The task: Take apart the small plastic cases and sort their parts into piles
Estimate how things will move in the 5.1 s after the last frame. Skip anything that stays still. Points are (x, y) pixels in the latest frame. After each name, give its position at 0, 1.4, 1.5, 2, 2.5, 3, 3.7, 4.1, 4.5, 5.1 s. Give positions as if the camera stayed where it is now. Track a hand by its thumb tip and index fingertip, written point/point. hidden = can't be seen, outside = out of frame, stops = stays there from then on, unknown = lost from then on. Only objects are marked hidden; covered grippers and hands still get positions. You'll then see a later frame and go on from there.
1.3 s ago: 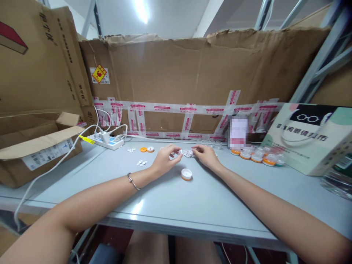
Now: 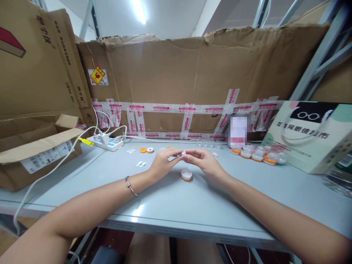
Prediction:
white lens holder stem: (181, 154) (182, 156) (182, 156) (181, 155) (176, 149) (180, 150) (212, 149) hidden hidden hidden
white perforated basket lid: (184, 153) (186, 156) (185, 156) (185, 155) (192, 150) hidden hidden hidden hidden hidden
left hand: (183, 158)/(187, 153) (183, 159)/(185, 158) (183, 159)/(184, 157) (184, 160)/(187, 152) (176, 152)/(178, 151) (180, 154)/(182, 150) (183, 159)/(185, 153) (188, 177)/(186, 167) (188, 185)/(184, 173) (189, 183)/(184, 174)
right hand: (185, 156)/(182, 153) (187, 154)/(183, 157) (186, 155)/(183, 157) (183, 158)/(184, 158) (191, 149)/(191, 151) (191, 148)/(189, 146) (211, 149)/(213, 149) (207, 150)/(208, 149) (188, 186)/(187, 175) (188, 182)/(188, 174)

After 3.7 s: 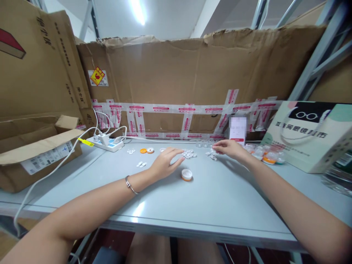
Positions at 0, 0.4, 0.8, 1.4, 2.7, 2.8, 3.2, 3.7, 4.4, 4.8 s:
white plastic ring housing: (187, 174) (187, 173) (187, 174) (187, 174) (161, 145) (162, 148) stops
left hand: (183, 159)/(186, 153) (189, 177)/(187, 167) (189, 185)/(184, 173) (189, 184)/(185, 174) (158, 145)/(160, 146) (159, 147)/(161, 149) (160, 149)/(163, 151) (185, 176)/(185, 176) (183, 179)/(179, 179) (172, 161)/(172, 163)
right hand: (211, 149)/(213, 149) (207, 150)/(208, 149) (188, 186)/(187, 175) (189, 182)/(189, 175) (189, 156)/(186, 155) (189, 157)/(186, 156) (190, 179)/(185, 167) (187, 182)/(184, 175) stops

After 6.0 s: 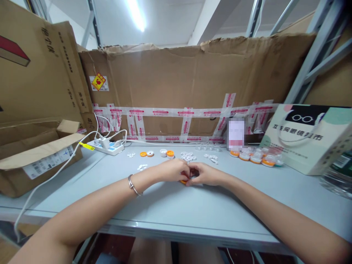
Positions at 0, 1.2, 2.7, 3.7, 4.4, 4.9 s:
orange plastic cap: (184, 180) (182, 178) (180, 177) (181, 176) (178, 176) (177, 176)
left hand: (187, 181)/(188, 181) (144, 161)/(145, 163) (181, 174)/(174, 174) (178, 174)/(175, 175) (170, 167)/(170, 170) (123, 163)/(125, 164)
right hand: (187, 186)/(185, 179) (183, 185)/(182, 177) (180, 180)/(180, 176) (179, 180)/(181, 177) (179, 181)/(177, 176) (178, 182)/(177, 176)

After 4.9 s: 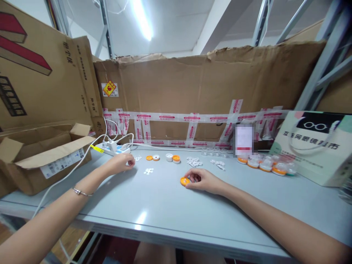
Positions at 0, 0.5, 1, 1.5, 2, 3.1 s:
orange plastic cap: (185, 181) (185, 181) (187, 178) (188, 173) (151, 157) (154, 158)
left hand: (131, 165)/(133, 167) (140, 163)/(137, 166) (187, 180)/(186, 175) (185, 172)/(184, 173) (148, 156)/(149, 157) (152, 151)/(154, 152)
right hand: (186, 187)/(184, 180) (186, 185)/(184, 180) (186, 185)/(186, 179) (187, 179)/(187, 168) (190, 170)/(188, 166) (194, 168)/(192, 168)

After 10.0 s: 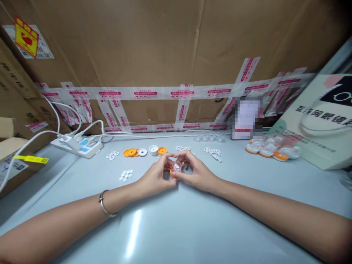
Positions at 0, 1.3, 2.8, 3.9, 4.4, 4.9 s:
clear plastic cup: (177, 167) (179, 170) (176, 171) (186, 129) (189, 134) (188, 139)
right hand: (174, 174)/(174, 159) (176, 174)/(175, 171) (173, 178)/(173, 172) (187, 134)/(186, 127) (188, 137)/(186, 130) (175, 177)/(172, 178)

